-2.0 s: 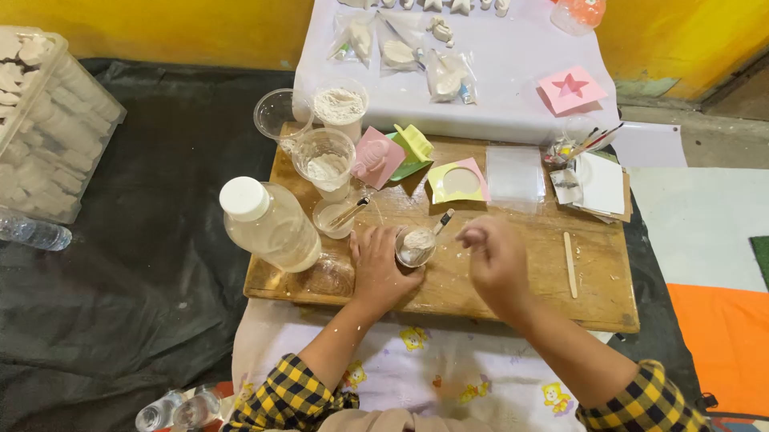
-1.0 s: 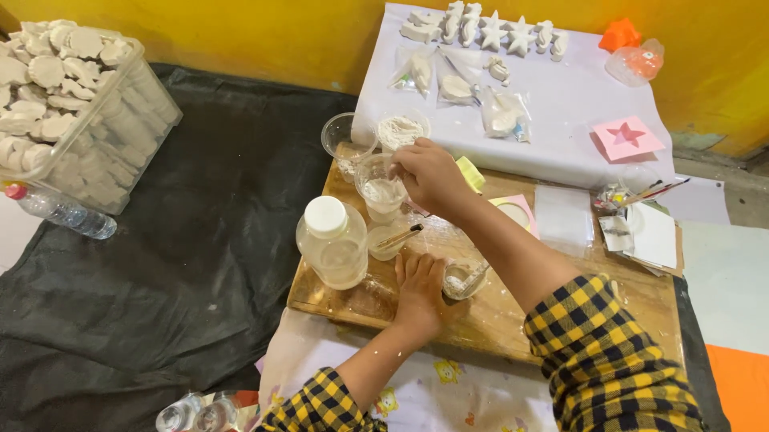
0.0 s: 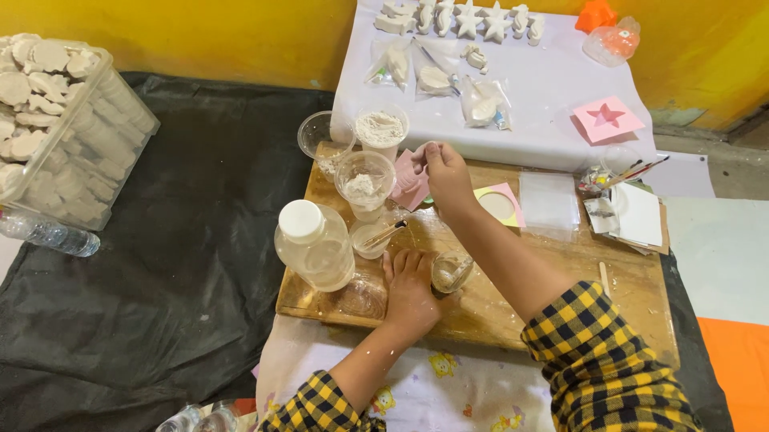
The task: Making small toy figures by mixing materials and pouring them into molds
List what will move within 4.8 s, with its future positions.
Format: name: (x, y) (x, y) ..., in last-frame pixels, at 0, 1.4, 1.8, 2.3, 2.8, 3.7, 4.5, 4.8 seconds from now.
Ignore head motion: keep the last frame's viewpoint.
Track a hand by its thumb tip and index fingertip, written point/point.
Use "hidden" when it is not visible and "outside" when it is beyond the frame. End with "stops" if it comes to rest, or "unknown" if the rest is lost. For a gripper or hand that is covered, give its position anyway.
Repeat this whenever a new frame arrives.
clear plastic spoon: (377, 180) (477, 258) (473, 281) (395, 175) (375, 180) (383, 173) (467, 274) (467, 229)
left hand: (453, 298)/(436, 260) (463, 295)/(435, 260) (467, 298)/(437, 260) (461, 294)/(435, 258) (453, 298)/(433, 264) (454, 297)/(433, 259) (462, 294)/(431, 256) (469, 307)/(425, 250)
right hand: (432, 145)/(414, 156) (555, 234)/(533, 247) (485, 306)/(483, 304) (423, 154)/(416, 170) (399, 146)/(388, 166) (454, 146)/(437, 154) (484, 287)/(484, 285) (526, 225)/(498, 239)

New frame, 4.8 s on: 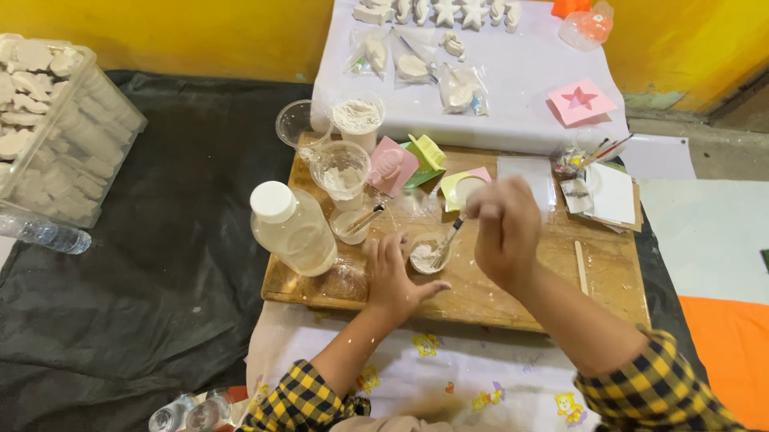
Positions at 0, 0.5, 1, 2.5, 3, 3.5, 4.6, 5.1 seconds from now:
large clear plastic bottle: (294, 232) (294, 232) (286, 240) (369, 318) (380, 306) (377, 298) (376, 296) (386, 293)
white bottle cap: (272, 200) (272, 200) hidden (422, 363) (422, 355) (422, 348) (421, 347) (428, 342)
clear plastic spoon: (435, 209) (322, 160) hidden hidden hidden hidden hidden hidden
left hand: (449, 289)/(405, 235) (341, 262)/(251, 256) (340, 245)/(258, 219) (388, 347)/(355, 283) (386, 335)/(379, 264) (383, 326)/(377, 259) (382, 321)/(374, 255) (392, 318)/(389, 254)
right hand: (489, 202)/(466, 218) (318, 145)/(320, 117) (285, 234)/(285, 203) (422, 369)/(400, 306) (420, 344)/(396, 309) (419, 335)/(395, 300) (418, 334)/(390, 300) (423, 328)/(398, 296)

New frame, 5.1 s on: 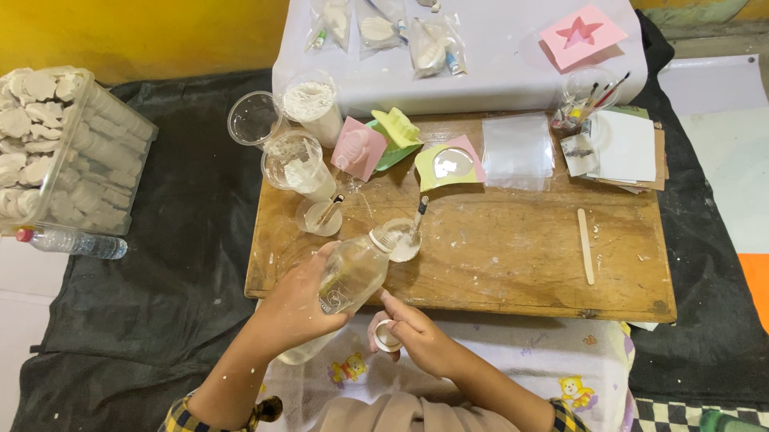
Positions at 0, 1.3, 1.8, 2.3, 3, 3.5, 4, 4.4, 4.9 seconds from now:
large clear plastic bottle: (341, 287) (336, 273) (246, 252) (253, 229) (251, 225) stops
white bottle cap: (388, 335) (387, 335) (244, 214) (192, 198) (182, 201) (200, 196) stops
stirring brush with black tip: (418, 217) (418, 217) (418, 217) hidden hidden hidden (410, 237) (388, 240) (400, 238)
left hand: (350, 312)/(345, 246) (354, 314)/(321, 238) (277, 263)/(188, 238) (286, 233)/(200, 209) (282, 232)/(192, 215) (292, 236)/(186, 225) (411, 273)/(377, 215) (419, 264)/(398, 217) (420, 262)/(393, 215)
right hand: (384, 320)/(361, 287) (390, 322)/(371, 271) (251, 246)/(206, 194) (204, 220)/(169, 205) (227, 213)/(198, 218) (233, 209)/(198, 169) (433, 223)/(429, 219) (409, 231)/(412, 235) (426, 223)/(428, 233)

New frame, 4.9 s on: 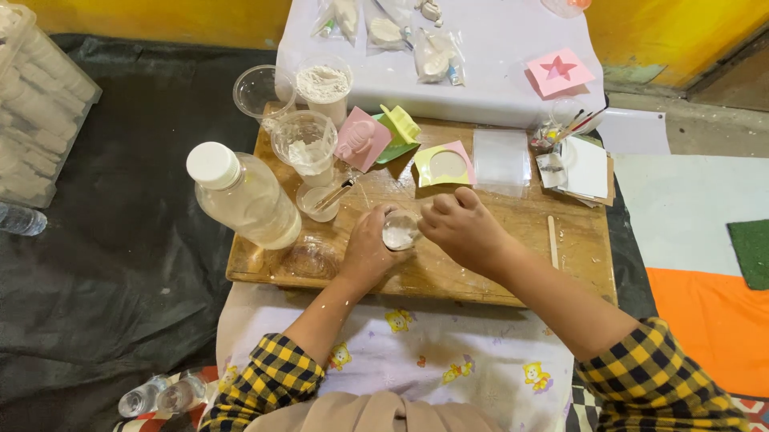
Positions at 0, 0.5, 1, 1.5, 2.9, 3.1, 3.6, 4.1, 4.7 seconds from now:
stirring brush with black tip: (415, 228) (399, 225) (406, 228) (412, 225) (401, 224) (406, 215) (406, 227) (416, 225) (400, 225)
right hand: (433, 218)/(434, 227) (419, 215)/(419, 222) (423, 229)/(422, 233) (435, 215)/(434, 222) (420, 223)/(421, 230) (432, 219)/(429, 231) (421, 235)/(424, 242) (440, 224)/(436, 235) (424, 216)/(424, 228)

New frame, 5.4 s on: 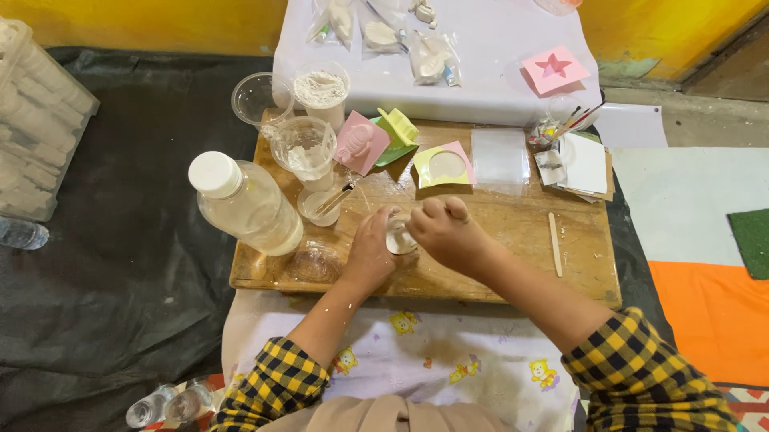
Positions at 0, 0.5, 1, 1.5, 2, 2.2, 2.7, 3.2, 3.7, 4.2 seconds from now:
stirring brush with black tip: (404, 220) (414, 240) (419, 239) (411, 219) (405, 224) (416, 217) (412, 230) (424, 238) (421, 219) (413, 227)
right hand: (424, 224)/(425, 233) (431, 238)/(431, 246) (449, 226)/(445, 242) (439, 215)/(437, 228) (426, 229)/(423, 238) (445, 222)/(437, 232) (432, 228)/(433, 238) (447, 232)/(449, 245) (451, 220)/(451, 231) (435, 225)/(434, 234)

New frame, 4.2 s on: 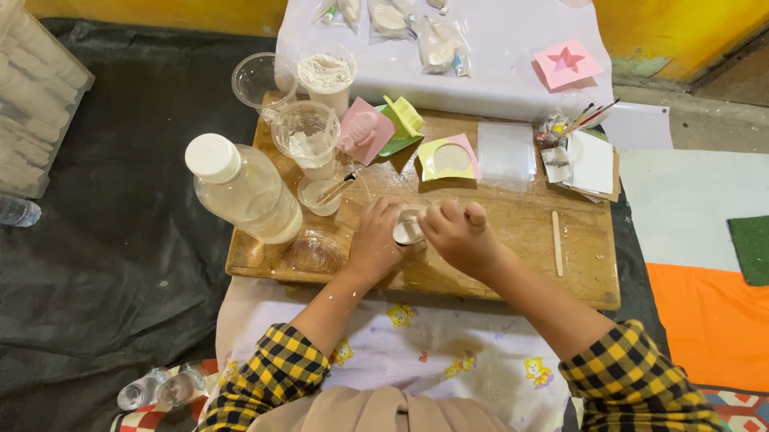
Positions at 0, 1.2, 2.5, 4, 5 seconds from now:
stirring brush with black tip: (415, 220) (426, 235) (425, 230) (421, 217) hidden
right hand: (438, 219)/(436, 228) (444, 232)/(449, 244) (439, 234)/(447, 246) (454, 214)/(447, 226) (320, 134)/(327, 106)

